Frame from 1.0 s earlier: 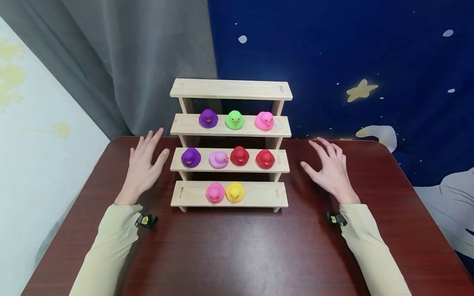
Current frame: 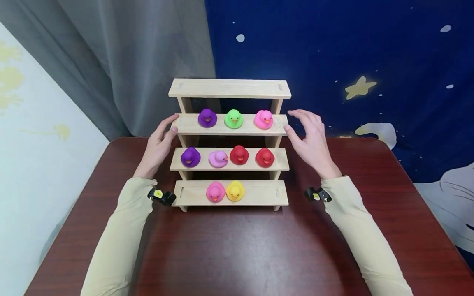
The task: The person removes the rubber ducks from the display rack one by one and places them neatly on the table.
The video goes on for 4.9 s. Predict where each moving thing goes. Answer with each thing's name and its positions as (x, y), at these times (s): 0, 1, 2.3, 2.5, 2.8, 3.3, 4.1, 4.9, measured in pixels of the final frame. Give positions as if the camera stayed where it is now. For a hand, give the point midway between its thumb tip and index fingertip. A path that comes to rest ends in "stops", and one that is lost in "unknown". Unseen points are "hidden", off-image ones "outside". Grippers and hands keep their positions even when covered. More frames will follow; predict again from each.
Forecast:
pink rubber duck: (264, 120) (263, 119) (294, 126) (301, 127) (306, 130) (306, 144) (302, 156) (301, 157)
right hand: (283, 119) (261, 113) (295, 122) (302, 122) (307, 127) (307, 140) (302, 153) (302, 155)

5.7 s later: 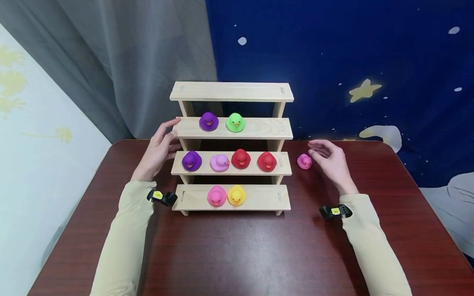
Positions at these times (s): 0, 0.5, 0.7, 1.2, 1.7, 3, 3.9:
right hand: (306, 146) (295, 138) (292, 135) (283, 128) (268, 123) (230, 118) (235, 120)

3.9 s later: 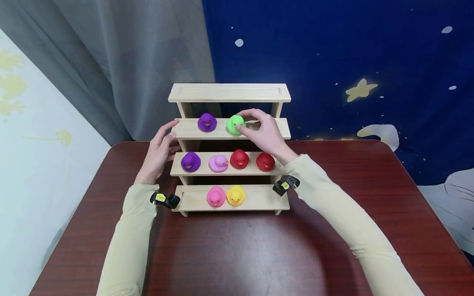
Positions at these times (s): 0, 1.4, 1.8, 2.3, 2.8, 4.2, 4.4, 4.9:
green rubber duck: (236, 125) (267, 126) (278, 128) (290, 129) (306, 135) (318, 157) stops
right hand: (233, 121) (266, 122) (278, 125) (290, 125) (306, 133) (318, 154) (318, 156) (319, 159)

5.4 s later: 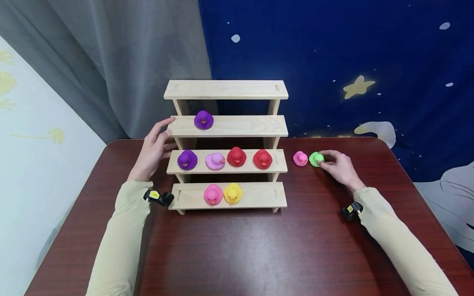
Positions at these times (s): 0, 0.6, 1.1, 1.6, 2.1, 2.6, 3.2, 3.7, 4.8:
right hand: (315, 158) (318, 153) (319, 142) (312, 130) (302, 125) (290, 123) (260, 117) (228, 115) (198, 116)

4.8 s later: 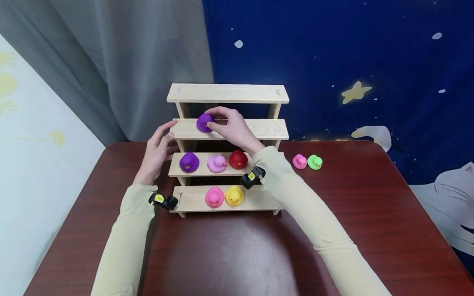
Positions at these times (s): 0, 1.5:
purple rubber duck: (205, 123) (252, 127)
right hand: (201, 119) (253, 123)

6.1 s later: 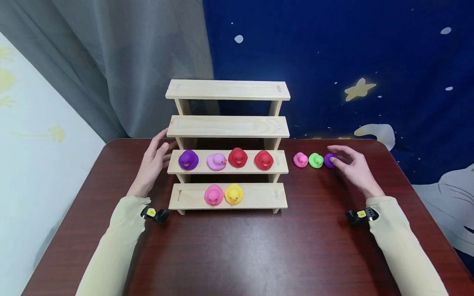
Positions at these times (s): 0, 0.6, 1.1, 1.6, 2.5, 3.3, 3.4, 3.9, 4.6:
red rubber duck: (264, 160) (264, 160) (264, 160) (264, 160) (263, 159) (281, 159) (286, 160) (304, 161) (323, 163)
left hand: (162, 135) (167, 151) (171, 158) stops
right hand: (327, 153) (309, 153) (295, 155) (278, 158) (262, 158) (284, 159) (288, 159) (308, 160) (325, 162)

